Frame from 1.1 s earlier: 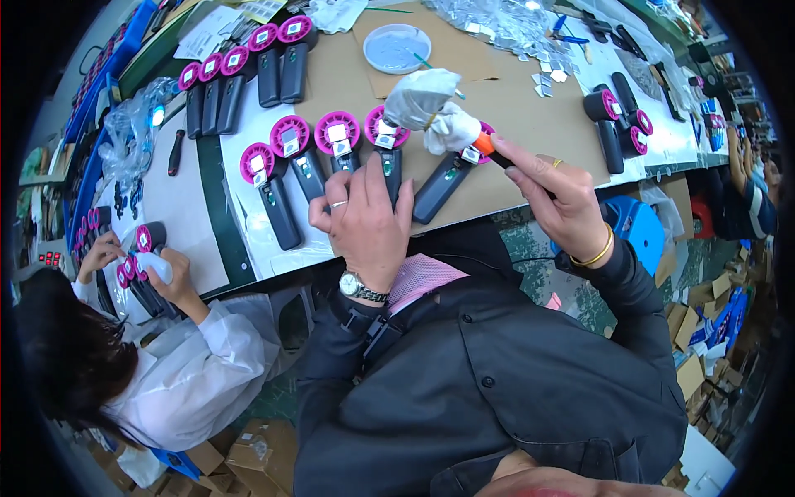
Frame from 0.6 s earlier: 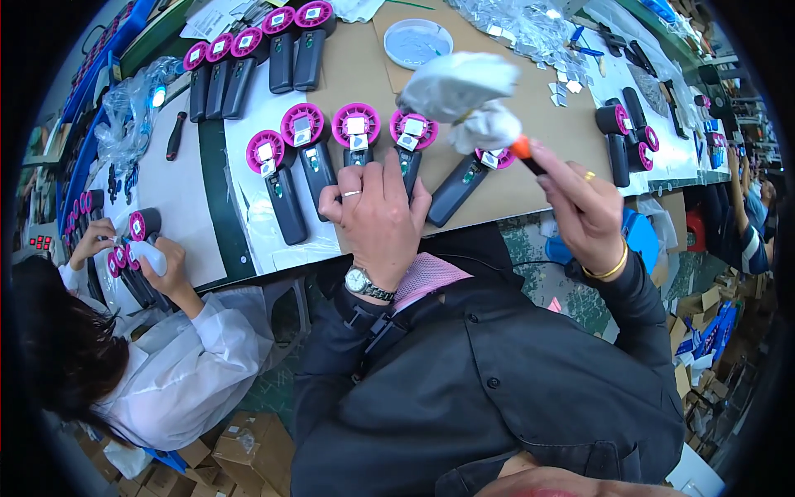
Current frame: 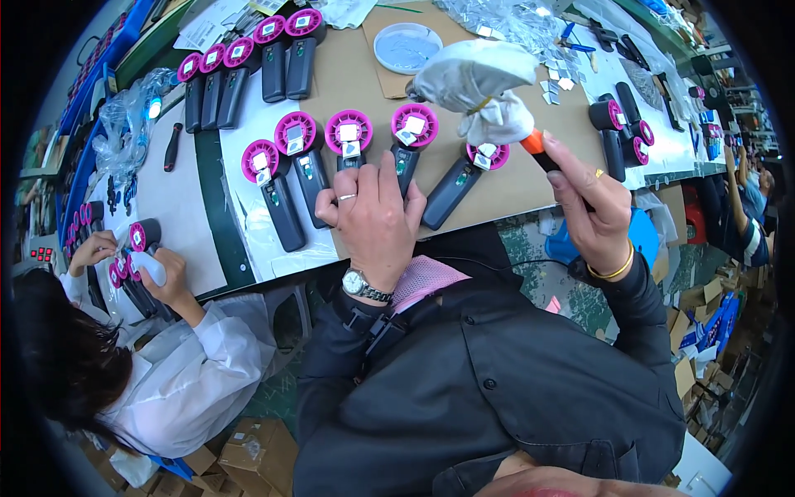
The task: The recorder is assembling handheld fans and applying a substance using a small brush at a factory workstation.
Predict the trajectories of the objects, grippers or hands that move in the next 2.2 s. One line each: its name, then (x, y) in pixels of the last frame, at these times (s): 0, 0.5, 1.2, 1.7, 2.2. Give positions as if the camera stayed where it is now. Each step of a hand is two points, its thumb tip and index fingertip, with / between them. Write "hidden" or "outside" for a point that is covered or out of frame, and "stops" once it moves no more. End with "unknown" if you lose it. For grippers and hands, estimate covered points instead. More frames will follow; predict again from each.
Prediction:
cloth-wrapped hammer with orange and black handle: (499, 116) (505, 110) (518, 118) (469, 120) (394, 130)
right hand: (546, 177)/(539, 135) (550, 173)/(543, 133) (558, 176)/(555, 138) (526, 175)/(513, 135) (470, 168)/(437, 137)

